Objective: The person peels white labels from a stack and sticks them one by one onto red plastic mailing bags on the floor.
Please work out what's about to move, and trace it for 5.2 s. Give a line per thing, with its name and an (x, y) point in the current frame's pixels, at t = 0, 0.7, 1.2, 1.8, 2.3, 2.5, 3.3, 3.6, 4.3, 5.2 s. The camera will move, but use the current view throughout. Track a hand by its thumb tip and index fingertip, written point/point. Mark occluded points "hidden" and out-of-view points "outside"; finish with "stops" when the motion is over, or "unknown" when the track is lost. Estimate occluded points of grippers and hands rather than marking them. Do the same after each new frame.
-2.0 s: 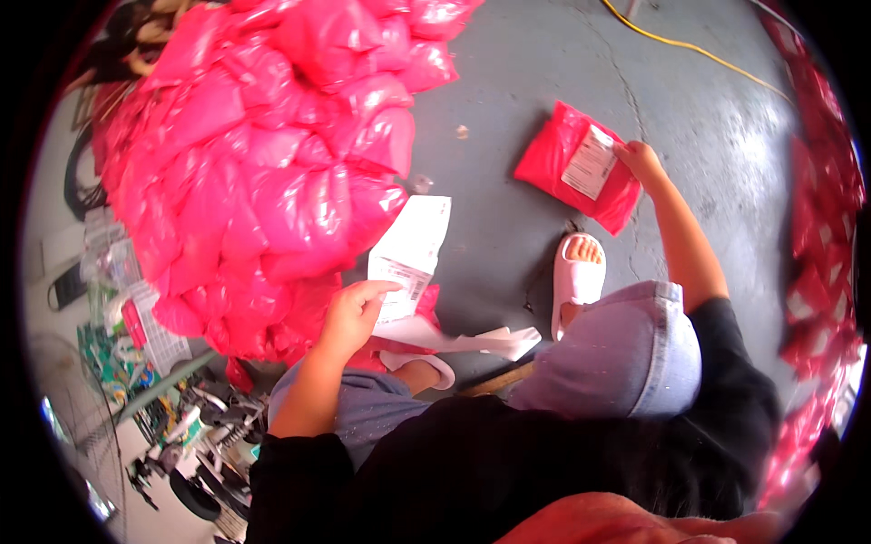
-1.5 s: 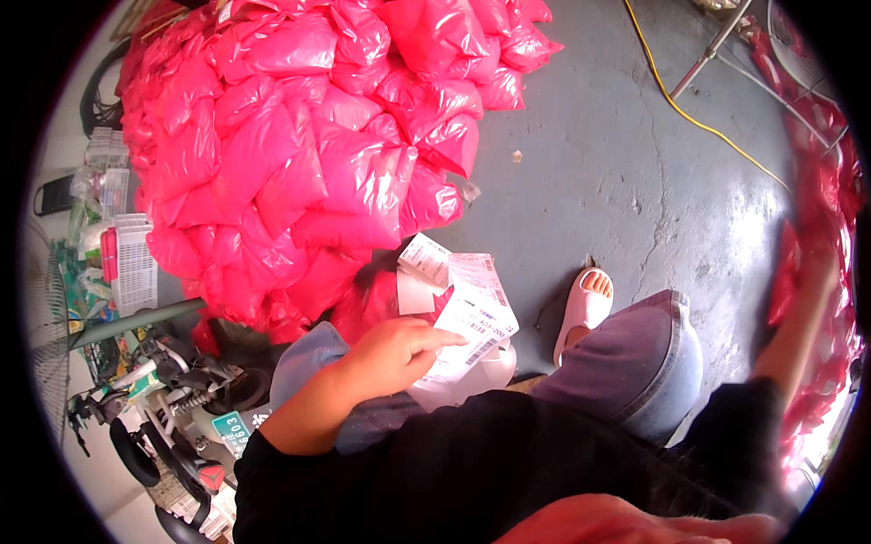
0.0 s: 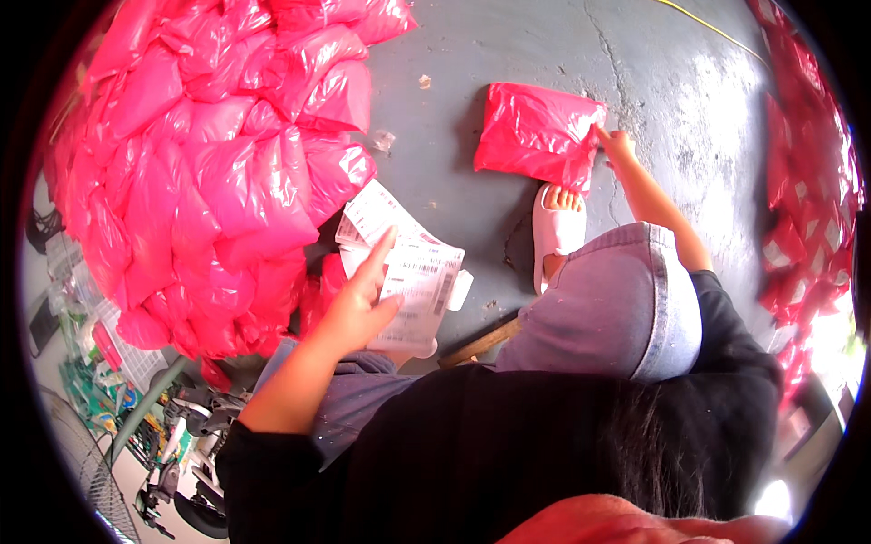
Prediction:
strip of white shipping labels: (412, 279) (493, 225) (515, 229) (483, 224) (423, 262) (366, 248) (352, 350) (341, 344) (408, 296) (476, 208)
red plastic mailing bag: hidden hidden hidden hidden hidden hidden (202, 249) (210, 217) (537, 103) (549, 101)
white shipping label: hidden (509, 207) (525, 210) (542, 135) (533, 136) (538, 133) hidden hidden hidden hidden
left hand: (402, 299)/(398, 235) (501, 200)/(498, 169) (522, 186)/(522, 191) (497, 197)/(528, 218) (452, 293)/(441, 303) (368, 323)/(382, 306) (375, 416)/(393, 402) (363, 409)/(375, 394) (397, 334)/(385, 270) (496, 194)/(470, 132)
right hand: (598, 123)/(605, 127) (523, 181)/(524, 159) (533, 183)/(538, 175) (548, 105)/(550, 97) (509, 142)/(517, 97) (556, 98)/(574, 95) outside/(440, 14) (238, 165)/(265, 168) (579, 137)/(592, 116) (514, 175)/(518, 154)

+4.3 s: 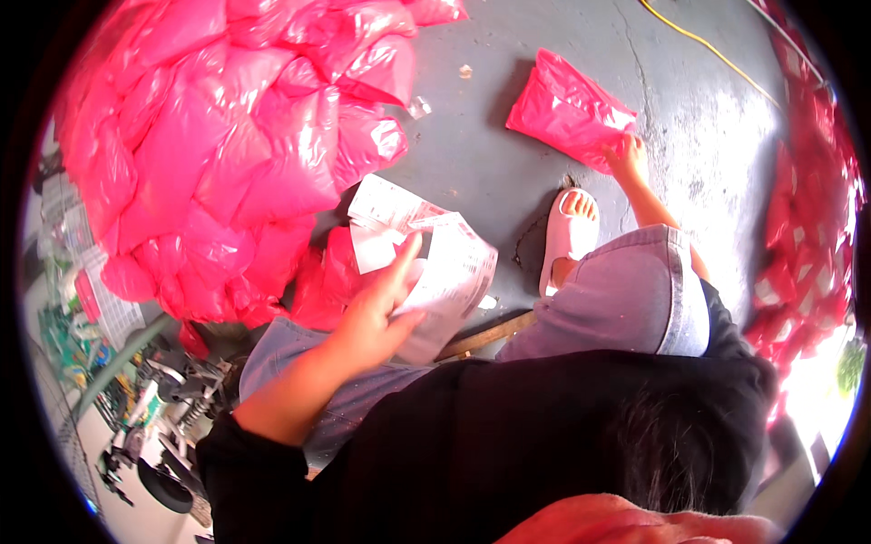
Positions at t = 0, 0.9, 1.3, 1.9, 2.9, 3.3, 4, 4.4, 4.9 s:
strip of white shipping labels: (435, 272) (508, 199) (533, 194) (514, 212) (392, 284) (392, 281) (410, 271) (430, 275) (441, 261)
red plastic mailing bag: (572, 113) (593, 111) (593, 111) (593, 111) (807, 210) hidden hidden hidden hidden
red plastic mailing bag: hidden hidden hidden hidden hidden hidden (631, 88) (585, 143) (566, 123)
white shipping label: hidden (540, 177) (553, 171) (582, 127) hidden hidden hidden hidden hidden
left hand: (415, 311)/(417, 241) (530, 188)/(513, 125) (550, 162)/(545, 170) (519, 170)/(537, 202) (365, 348)/(390, 332) (360, 363)/(380, 351) (346, 358)/(378, 349) (369, 338)/(393, 329) (409, 295)/(437, 271)
right hand: (603, 152)/(618, 135) (550, 173)/(555, 155) (571, 147)/(577, 144) (600, 110)/(606, 105) (833, 211)/(831, 200) (573, 26)/(567, 45) (619, 77)/(615, 77) (611, 159)/(616, 153) (581, 102)/(601, 91)

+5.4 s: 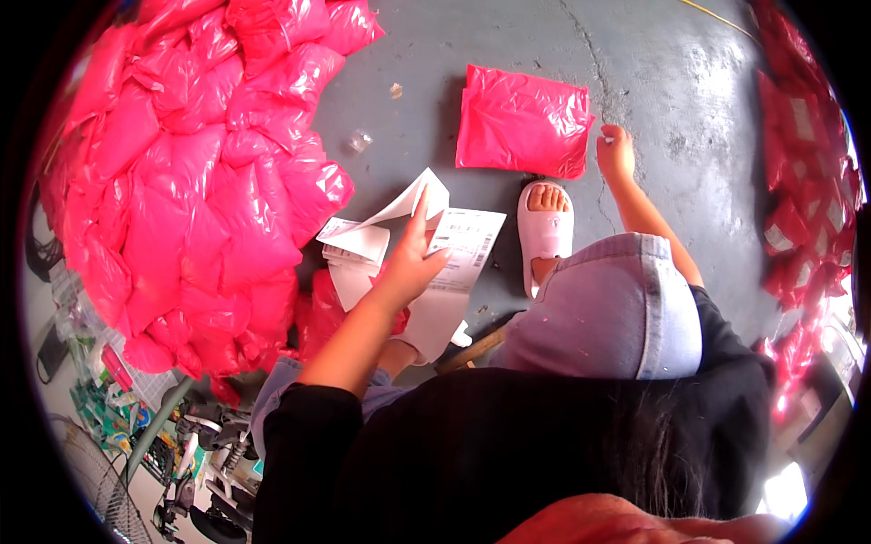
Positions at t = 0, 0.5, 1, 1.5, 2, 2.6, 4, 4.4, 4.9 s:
strip of white shipping labels: (446, 265) (475, 235) (492, 235) (458, 247) (356, 261) (339, 353) (440, 303) (474, 211) (491, 212)
white shipping label: hidden (488, 208) (524, 148) (526, 119) (533, 121) hidden hidden hidden hidden
left hand: (450, 252)/(426, 184) (488, 195)/(485, 185) (499, 148)/(521, 170) (467, 247)/(492, 273) (347, 314)/(362, 293) (364, 416)/(369, 402) (371, 363)/(389, 343) (453, 226)/(444, 166) (488, 183)/(493, 175)
right hand: (586, 130)/(594, 127) (496, 182)/(500, 171) (531, 116)/(532, 111) (527, 100)/(534, 69) (561, 89)/(572, 92) outside (520, 157)/(524, 112) (517, 159)/(510, 133) (510, 152)/(512, 137)

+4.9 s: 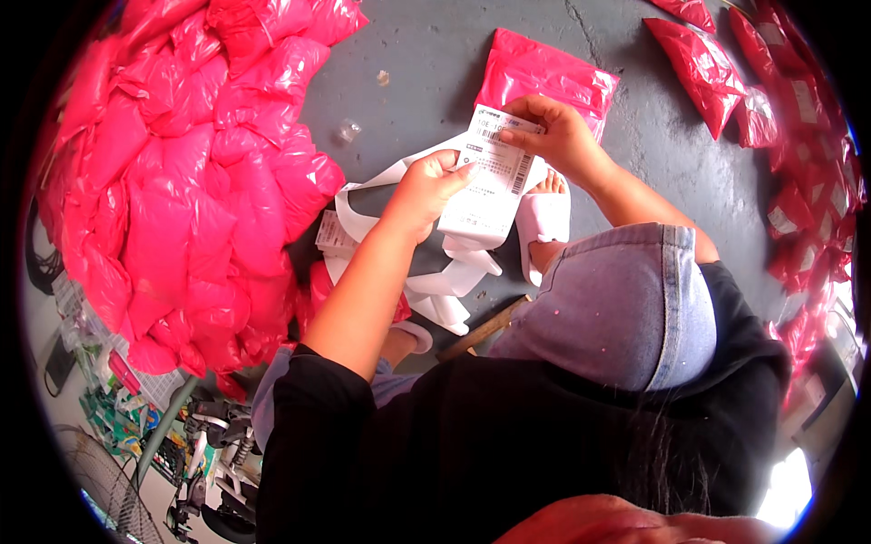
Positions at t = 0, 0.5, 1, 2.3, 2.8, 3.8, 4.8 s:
strip of white shipping labels: (483, 197) (501, 200) (476, 235) (319, 367) (294, 325) (426, 244) (479, 201)
red plastic mailing bag: hidden hidden hidden (144, 136) (210, 119) (492, 89) (492, 89)
white shipping label: (493, 163) (543, 115) (550, 92) hidden hidden hidden hidden
left hand: (478, 167)/(485, 160) (494, 147)/(498, 186) (457, 227)/(454, 262) (320, 421)/(334, 400) (300, 395)/(312, 371) (428, 231)/(399, 161) (456, 144)/(501, 165)
right hand: (501, 135)/(502, 120) (559, 86)/(562, 81) (565, 71)/(584, 47) outside (303, 40)/(307, 45) (470, 103)/(464, 94) (516, 57)/(518, 54)

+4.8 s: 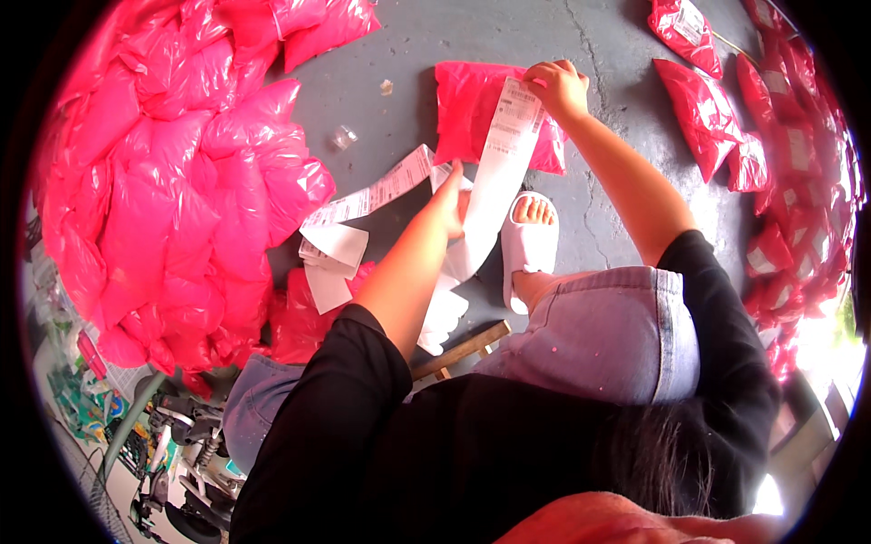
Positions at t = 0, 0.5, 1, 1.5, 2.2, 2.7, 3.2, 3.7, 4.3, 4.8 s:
strip of white shipping labels: (470, 224) (400, 266) (255, 367) (237, 506) (298, 488) (301, 485) (314, 421) (376, 293) (436, 246) (446, 258)
red plastic mailing bag: (498, 116) (498, 116) (630, 108) (374, 282) hidden hidden hidden hidden hidden hidden
red plastic mailing bag: (316, 313) (316, 313) (316, 313) (316, 313) (349, 282) (332, 307) (370, 160) (442, 115) stops
white shipping label: (514, 120) (506, 119) (643, 125) hidden hidden hidden hidden hidden hidden hidden
white shipping label: hidden hidden hidden hidden hidden hidden hidden (375, 266) (445, 207) (446, 224)
left hand: (454, 164)/(496, 190) (414, 297)/(418, 300) (247, 403)/(254, 383) outside/(183, 535) (296, 529)/(301, 528) (299, 507)/(309, 504) (307, 449)/(315, 437) (370, 289)/(358, 253) (434, 209)/(405, 167) (434, 223)/(435, 214)
right hand: (528, 84)/(530, 82) (491, 122)/(512, 78) (721, 139)/(718, 133) (533, 157)/(496, 102) (371, 261)/(372, 255) (315, 291)/(297, 278) (383, 197)/(391, 159) (356, 230)/(358, 209) (449, 179)/(453, 168) (458, 111)/(492, 72)

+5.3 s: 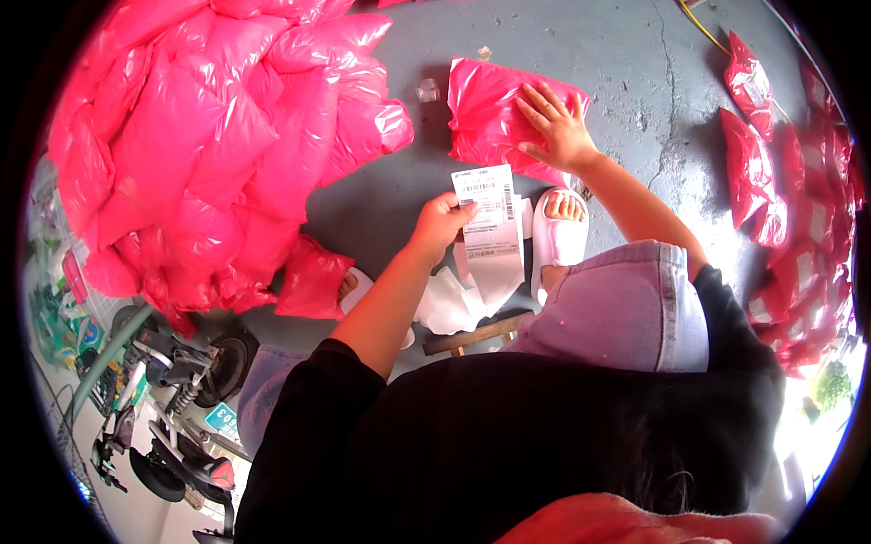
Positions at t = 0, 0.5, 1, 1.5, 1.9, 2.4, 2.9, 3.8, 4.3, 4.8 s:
strip of white shipping labels: (487, 238) (494, 244) (488, 244) (456, 290) (385, 407) (337, 446) (321, 421) (414, 279) (498, 229) (532, 215)
red plastic mailing bag: (514, 120) (512, 117) (512, 117) (514, 123) (779, 206) hidden hidden hidden hidden hidden
red plastic mailing bag: (313, 279) (313, 279) (313, 279) (313, 279) (313, 279) (313, 279) (321, 276) (568, 103) stops
white shipping label: (487, 211) (506, 193) (520, 121) (520, 121) hidden hidden hidden hidden hidden hidden
white shipping label: hidden hidden hidden hidden hidden hidden hidden (409, 255) (518, 200) (557, 175)
left hand: (477, 207)/(479, 205) (497, 183)/(494, 196) (480, 241)/(481, 263) (418, 307)/(413, 315) (389, 458)/(381, 444) (361, 479)/(351, 460) (337, 467)/(338, 451) (400, 309)/(405, 269) (509, 213)/(500, 150) (559, 170)/(551, 143)
right hand: (520, 145)/(519, 98) (505, 155)/(511, 150) (529, 88)/(550, 56) (545, 83)/(575, 68) (760, 137)/(756, 132) (398, 79)/(400, 78) (319, 275)/(323, 253) (451, 244)/(431, 211) (538, 186)/(539, 175) (574, 143)/(576, 133)

